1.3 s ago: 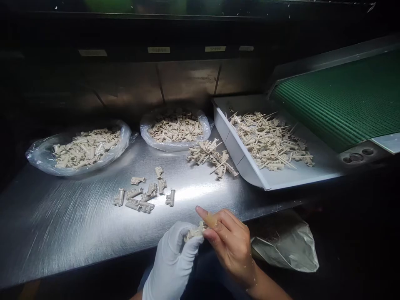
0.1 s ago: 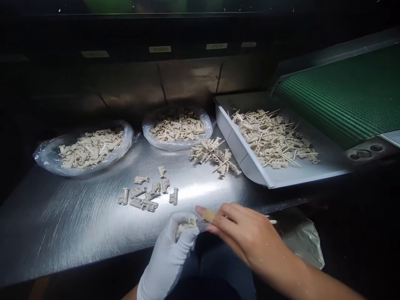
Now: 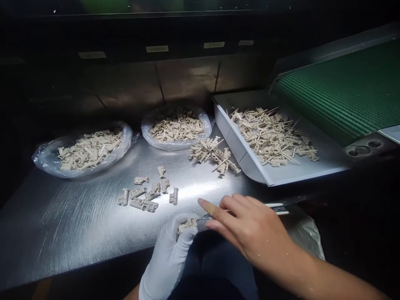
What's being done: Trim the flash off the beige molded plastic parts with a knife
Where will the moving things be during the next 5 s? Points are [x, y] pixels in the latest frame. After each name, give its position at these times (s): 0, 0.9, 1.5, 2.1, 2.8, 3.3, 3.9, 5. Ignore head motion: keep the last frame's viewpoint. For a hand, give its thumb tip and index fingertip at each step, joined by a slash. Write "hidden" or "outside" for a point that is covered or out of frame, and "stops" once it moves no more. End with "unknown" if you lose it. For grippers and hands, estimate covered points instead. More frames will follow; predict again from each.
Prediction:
white-handled trimming knife: [247, 212] [256, 218] [223, 222] [221, 231] [215, 227] [216, 229] [221, 229] [221, 227]
beige molded plastic part: [188, 224] [191, 234] [185, 234] [187, 242] [181, 231] [184, 231] [185, 235] [195, 232]
left hand: [191, 221]/[197, 224] [193, 229]/[190, 229] [192, 228]/[192, 239] [195, 239]/[192, 251] [184, 222]/[187, 245] [187, 227]/[192, 240] [189, 229]/[190, 246] [193, 223]/[203, 251]
right hand: [209, 222]/[201, 205] [209, 218]/[219, 235] [210, 223]/[208, 227] [205, 234]/[206, 238] [203, 230]/[189, 214] [200, 228]/[204, 228] [204, 233]/[210, 233] [195, 236]/[192, 226]

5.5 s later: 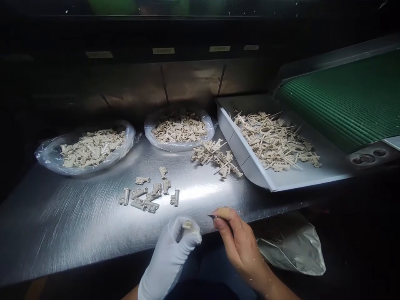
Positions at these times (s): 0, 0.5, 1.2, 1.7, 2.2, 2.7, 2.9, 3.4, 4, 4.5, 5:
white-handled trimming knife: [225, 223] [221, 229] [224, 230] [225, 233] [229, 227] [222, 231] [223, 232] [228, 229] [227, 232] [230, 225] [217, 164]
beige molded plastic part: [188, 225] [188, 228] [190, 231] [191, 234] [192, 230] [187, 229] [192, 231] [195, 241] [198, 234] [188, 230] hidden
left hand: [199, 225]/[193, 238] [192, 225]/[196, 233] [192, 230]/[197, 233] [196, 231]/[201, 237] [196, 228]/[200, 232] [188, 228]/[198, 237] [190, 230]/[206, 229] [192, 235]/[200, 244] [197, 232]/[201, 246] [203, 231]/[194, 236] [204, 218]/[198, 229]
right hand: [219, 218]/[210, 218] [203, 229]/[196, 205] [203, 232]/[195, 210] [205, 235]/[194, 213] [213, 225]/[206, 228] [213, 228]/[195, 219] [209, 228]/[202, 226] [210, 233]/[208, 238] [210, 223]/[205, 226] [219, 220]/[206, 206] [192, 162]/[194, 144]

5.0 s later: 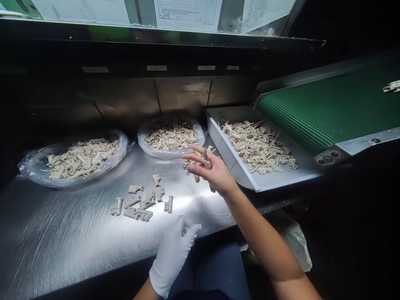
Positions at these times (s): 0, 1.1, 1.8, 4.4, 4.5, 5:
white-handled trimming knife: [208, 168] [227, 172] [235, 232] [227, 234] [226, 234] [222, 230]
beige molded plastic part: hidden [213, 177] [194, 236] [201, 238] [201, 238] [198, 229]
beige plastic runner with attached part: hidden [210, 164] [199, 202] hidden hidden hidden
left hand: [198, 221]/[192, 233] [193, 219]/[190, 240] [176, 211]/[184, 239] [212, 226]/[209, 240] [209, 223]/[209, 240] [203, 217]/[206, 241]
right hand: [185, 168]/[186, 151] [219, 165]/[216, 167] [213, 218]/[205, 220] [199, 246]/[196, 211] [200, 245]/[196, 211] [200, 242]/[195, 211]

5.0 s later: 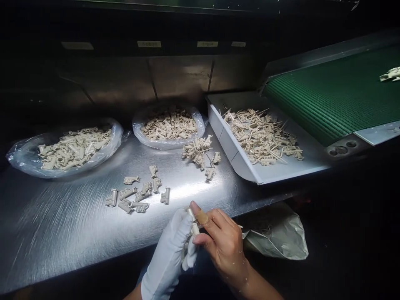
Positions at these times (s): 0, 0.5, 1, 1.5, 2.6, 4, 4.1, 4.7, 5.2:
white-handled trimming knife: [219, 226] [220, 225] [219, 227] [221, 228] [221, 228] [221, 227] [221, 227] [217, 227] [213, 215]
beige molded plastic part: [193, 223] [193, 218] [189, 217] [190, 219] [195, 228] [192, 232] [191, 232] [188, 243] [187, 229]
left hand: [198, 211]/[202, 235] [193, 214]/[196, 233] [189, 210]/[199, 223] [191, 212]/[197, 237] [200, 223]/[201, 247] [192, 233]/[194, 242] [193, 233]/[194, 244] [204, 241]/[192, 254] [187, 213]/[191, 260]
right hand: [194, 238]/[190, 205] [208, 224]/[199, 200] [200, 232]/[195, 204] [198, 237]/[189, 213] [200, 231]/[192, 206] [199, 235]/[192, 205] [198, 235]/[191, 206] [196, 234]/[188, 207] [204, 218]/[197, 199]

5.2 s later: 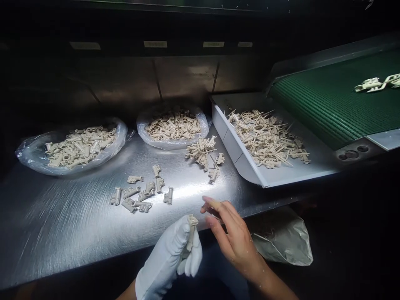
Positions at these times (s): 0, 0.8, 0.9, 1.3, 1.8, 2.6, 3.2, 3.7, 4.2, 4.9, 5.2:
white-handled trimming knife: [217, 217] [220, 230] [220, 229] [220, 232] [219, 234] [222, 234] [224, 236] [242, 218] [221, 232] [224, 231] [226, 232]
beige molded plastic part: [191, 231] [190, 234] [190, 234] [189, 236] [189, 237] [191, 238] [194, 235] [189, 234] [192, 241] [189, 230] [189, 229]
left hand: [191, 215]/[195, 262] [189, 231]/[193, 245] [189, 230]/[194, 245] [190, 233]/[194, 247] [190, 234]/[194, 249] [191, 236]/[196, 246] [192, 233]/[194, 250] [193, 229]/[193, 243] [190, 224]/[200, 258] [194, 230]/[198, 233] [194, 228]/[199, 234]
right hand: [209, 221]/[201, 200] [202, 232]/[206, 227] [202, 230]/[208, 228] [203, 233]/[210, 232] [205, 235]/[211, 233] [204, 233]/[210, 234] [207, 234]/[211, 233] [228, 228]/[209, 226] [196, 235]/[195, 231] [205, 231]/[199, 205] [205, 231]/[197, 209]

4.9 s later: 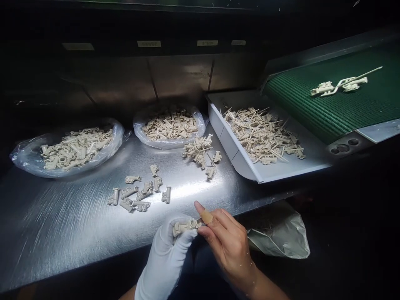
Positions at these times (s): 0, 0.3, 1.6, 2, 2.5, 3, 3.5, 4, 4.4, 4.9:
white-handled trimming knife: [220, 226] [222, 227] [220, 223] [231, 228] [254, 217] [256, 221] [223, 218] [223, 219] [220, 223] [221, 209]
beige molded plastic part: [186, 227] [186, 226] [189, 228] [173, 221] [184, 230] [186, 232] [186, 230] [187, 231] [188, 234] [185, 221]
left hand: [191, 227]/[196, 229] [192, 224]/[196, 230] [197, 227]/[197, 229] [179, 219]/[186, 218] [187, 231]/[191, 240] [183, 229]/[191, 228] [185, 227]/[192, 216] [185, 227]/[194, 220] [187, 226]/[199, 231] [181, 221]/[191, 214]
right hand: [202, 226]/[196, 201] [202, 226]/[193, 206] [200, 225]/[196, 225] [213, 230]/[194, 222] [209, 225]/[206, 229] [206, 223]/[213, 244] [207, 220]/[208, 226] [207, 220]/[206, 226] [203, 225]/[205, 233] [205, 216]/[203, 201]

